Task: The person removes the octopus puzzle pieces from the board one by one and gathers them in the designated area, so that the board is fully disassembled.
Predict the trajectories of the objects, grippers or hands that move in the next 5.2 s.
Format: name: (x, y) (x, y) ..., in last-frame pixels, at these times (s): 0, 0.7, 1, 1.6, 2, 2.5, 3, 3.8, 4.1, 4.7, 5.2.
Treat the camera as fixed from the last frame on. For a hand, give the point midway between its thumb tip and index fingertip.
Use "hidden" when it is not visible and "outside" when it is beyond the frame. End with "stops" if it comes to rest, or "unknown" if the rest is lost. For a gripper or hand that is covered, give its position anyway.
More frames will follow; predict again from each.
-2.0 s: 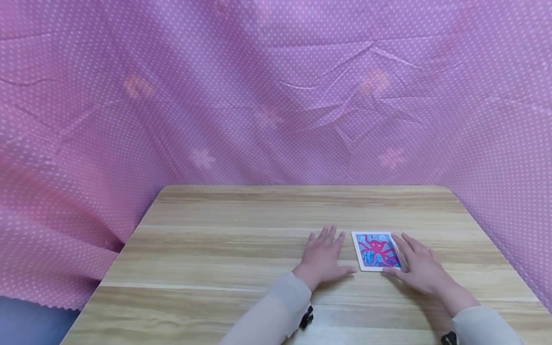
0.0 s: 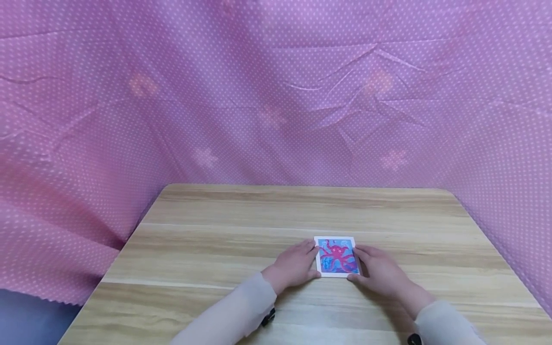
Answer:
white square puzzle board: (336, 257) (312, 263) (307, 267) (304, 273) stops
blue corner puzzle piece with pink tentacle: (324, 245) (324, 245) (324, 245) (324, 245) (324, 245) (324, 245) (324, 245) (289, 259) (288, 259) (288, 263) (293, 250)
left hand: (316, 260) (292, 268) (286, 271) (282, 276) (281, 277) unknown
right hand: (346, 262) (324, 269) (319, 273) (316, 279) (317, 279) (312, 268) (292, 259) (285, 260) (285, 261) (287, 259) (292, 248)

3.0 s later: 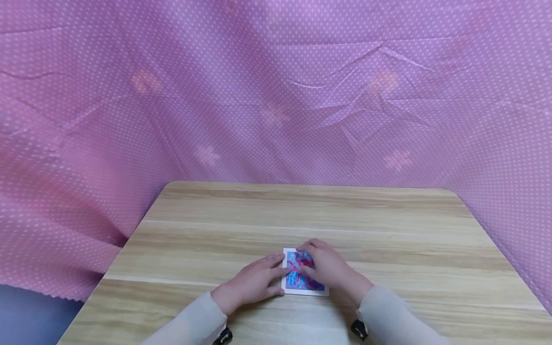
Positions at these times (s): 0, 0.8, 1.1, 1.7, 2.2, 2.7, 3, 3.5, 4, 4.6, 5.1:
blue corner puzzle piece with pink tentacle: (292, 258) (291, 259) (291, 259) (292, 260) (296, 252) (318, 240) (328, 243) (330, 250) (335, 255) hidden hidden
right hand: (293, 259) (286, 259) (286, 260) (288, 259) (294, 248) (318, 238) (327, 241) (330, 246) (334, 249) (321, 246) (300, 242)

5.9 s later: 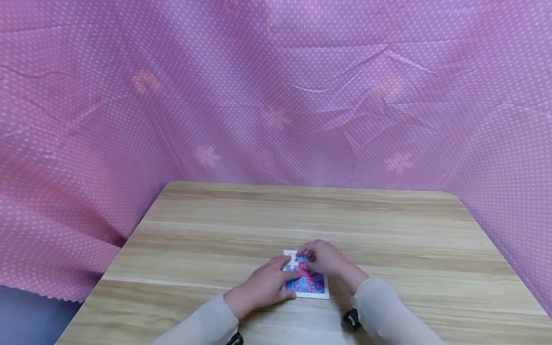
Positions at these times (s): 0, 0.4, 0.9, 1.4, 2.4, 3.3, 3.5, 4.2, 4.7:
blue edge puzzle piece: (304, 259) (307, 261) (304, 264) (305, 257) (350, 256) (357, 259) (356, 259) (358, 262) (360, 264)
right hand: (295, 262) (296, 267) (300, 264) (302, 256) (346, 253) (357, 255) (353, 254) (313, 264) (309, 271)

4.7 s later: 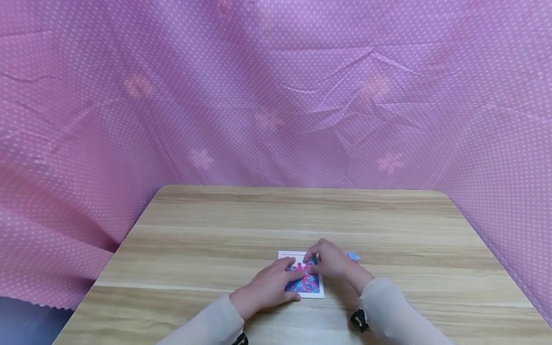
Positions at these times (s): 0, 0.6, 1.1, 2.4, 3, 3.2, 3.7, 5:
light blue corner puzzle piece: (312, 261) (310, 258) (314, 256) (369, 260) (370, 260) (370, 259) hidden (370, 260)
right hand: (302, 267) (305, 258) (310, 253) (364, 255) (368, 255) (368, 255) (352, 250) (288, 267)

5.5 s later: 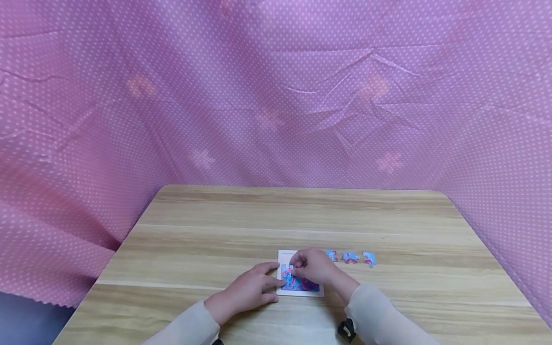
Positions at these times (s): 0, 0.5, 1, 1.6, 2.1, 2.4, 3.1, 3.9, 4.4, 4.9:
blue puzzle piece with pink stripe: (287, 271) (288, 271) (288, 271) (297, 263) (324, 262) (332, 268) (333, 273) hidden hidden hidden
right hand: (287, 268) (289, 266) (289, 267) (298, 256) (324, 257) (332, 264) (334, 268) (300, 264) stops

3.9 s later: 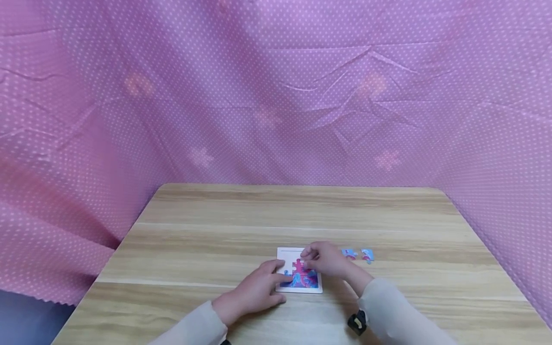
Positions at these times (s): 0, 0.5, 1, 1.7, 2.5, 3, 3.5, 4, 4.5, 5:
pink octopus face puzzle piece: (299, 267) (298, 268) (299, 266) (326, 259) (348, 269) (349, 271) hidden hidden hidden (349, 276)
pink and blue edge puzzle piece: (310, 270) (310, 270) (310, 270) (310, 270) (310, 270) (310, 270) (310, 270) (310, 270) (310, 269) (318, 260)
right hand: (299, 261) (297, 263) (297, 260) (324, 251) (348, 264) (347, 263) (319, 262) (307, 264) (305, 263) (315, 254)

